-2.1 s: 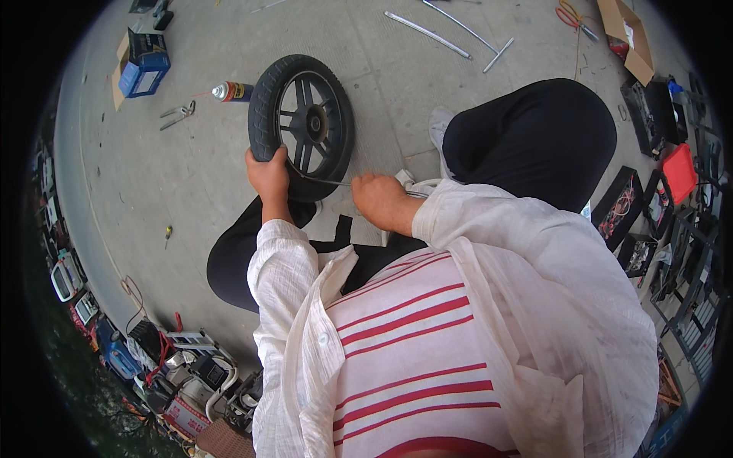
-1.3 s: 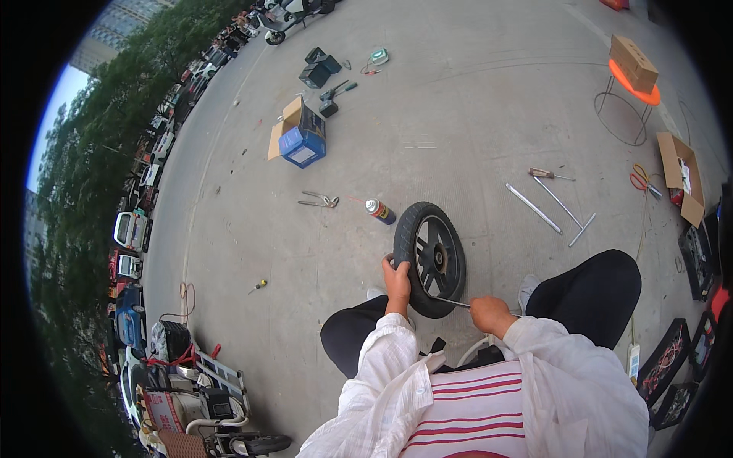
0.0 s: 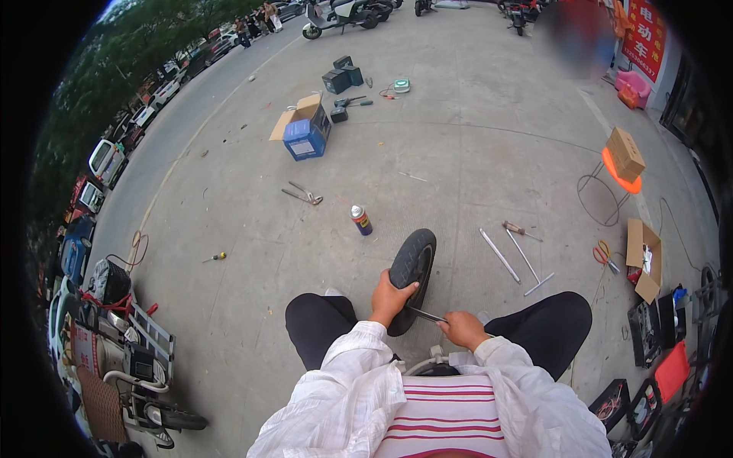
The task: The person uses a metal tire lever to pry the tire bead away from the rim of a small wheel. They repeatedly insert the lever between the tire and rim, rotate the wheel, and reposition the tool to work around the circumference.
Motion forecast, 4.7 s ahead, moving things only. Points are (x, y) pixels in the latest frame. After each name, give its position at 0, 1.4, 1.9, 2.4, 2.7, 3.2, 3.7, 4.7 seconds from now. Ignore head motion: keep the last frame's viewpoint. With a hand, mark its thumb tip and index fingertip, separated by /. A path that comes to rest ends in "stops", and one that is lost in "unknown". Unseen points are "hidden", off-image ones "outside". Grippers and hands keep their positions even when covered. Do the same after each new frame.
metal tire lever: (444, 321) (447, 300) (442, 296) (440, 300) (443, 295) (441, 298) (436, 304) (437, 304)
left hand: (414, 286)/(389, 269) (401, 293)/(387, 273) (400, 302)/(391, 280) (399, 298)/(389, 277) (402, 300)/(393, 279) (401, 301)/(392, 279) (398, 299)/(390, 278) (397, 290)/(387, 275)
right hand: (438, 324)/(447, 326) (440, 307)/(441, 306) (428, 307)/(432, 303) (425, 311)/(430, 308) (427, 308)/(430, 302) (426, 310)/(428, 306) (420, 314)/(425, 310) (416, 314)/(425, 311)

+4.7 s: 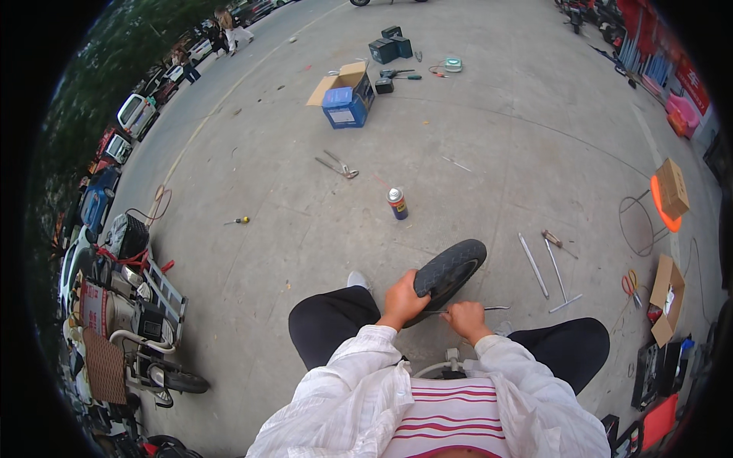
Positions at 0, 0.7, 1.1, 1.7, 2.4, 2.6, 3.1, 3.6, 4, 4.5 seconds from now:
small spoked wheel with black tire: (446, 278) (447, 275) (451, 274) (442, 274) (441, 273) (441, 272) (440, 271) (438, 271) stops
metal tire lever: (464, 310) (467, 300) (465, 302) (460, 323) (456, 332) (455, 333) (467, 312) (466, 320) (466, 311) (466, 309)
left hand: (427, 292)/(419, 273) (431, 293)/(422, 275) (432, 299)/(425, 279) (424, 286)/(416, 270) (424, 285)/(414, 269) (424, 283)/(414, 269) (424, 281)/(415, 270) (423, 281)/(413, 269) (422, 281)/(411, 270) (419, 276)/(407, 266)
right hand: (442, 317)/(451, 315) (449, 309)/(457, 303) (446, 311)/(450, 305) (439, 321)/(450, 323) (436, 332)/(447, 330) (435, 335)/(446, 332) (450, 317)/(456, 314) (448, 326)/(457, 320) (455, 319)/(465, 313) (460, 318)/(470, 309)

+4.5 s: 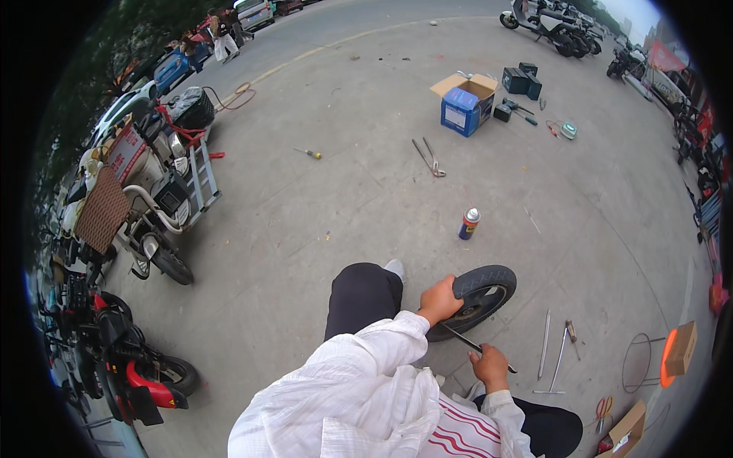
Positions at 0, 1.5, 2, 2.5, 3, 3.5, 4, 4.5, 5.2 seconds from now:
metal tire lever: (479, 349) (468, 360) (480, 351) (478, 353) (476, 352) (475, 353) (471, 350) (464, 346) (446, 354)
right hand: (470, 354)/(482, 350) (448, 372)/(469, 363) (463, 360)/(480, 354) (463, 361)/(480, 355) (462, 362)/(479, 355) (461, 362)/(478, 355) (459, 360)/(474, 354) (453, 355)/(465, 351) (442, 364)/(448, 359)

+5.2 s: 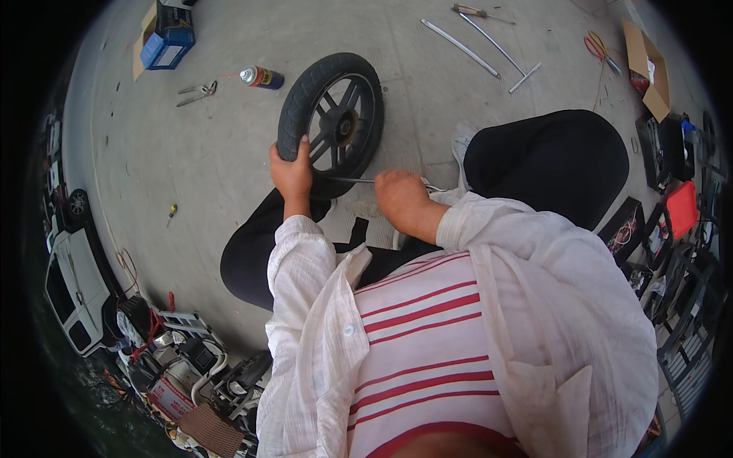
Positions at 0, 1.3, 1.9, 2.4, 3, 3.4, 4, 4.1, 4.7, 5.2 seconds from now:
small spoked wheel with black tire: (332, 124) (337, 122) (335, 124) (337, 125) (368, 126) (357, 122) (339, 125) (334, 127) (329, 130) (328, 127)
metal tire lever: (379, 182) (388, 138) (387, 126) (386, 129) (395, 130) (401, 138) (414, 174) (414, 186) (403, 145) (405, 167)
left hand: (306, 137)/(285, 141) (290, 136)/(288, 133) (287, 143)/(281, 139) (287, 144)/(283, 141) (367, 169)/(334, 153) (350, 151)/(319, 145) (333, 130)/(315, 139) (327, 126)/(312, 140) (318, 113)/(304, 135) (309, 108)/(294, 129)
right hand: (388, 194)/(387, 182) (391, 141)/(390, 144) (391, 128)/(396, 130) (382, 135)/(390, 133) (382, 152)/(385, 138) (382, 159)/(393, 148) (413, 182)/(415, 177) (413, 191)/(416, 186) (412, 153)/(414, 148) (408, 177)/(421, 169)

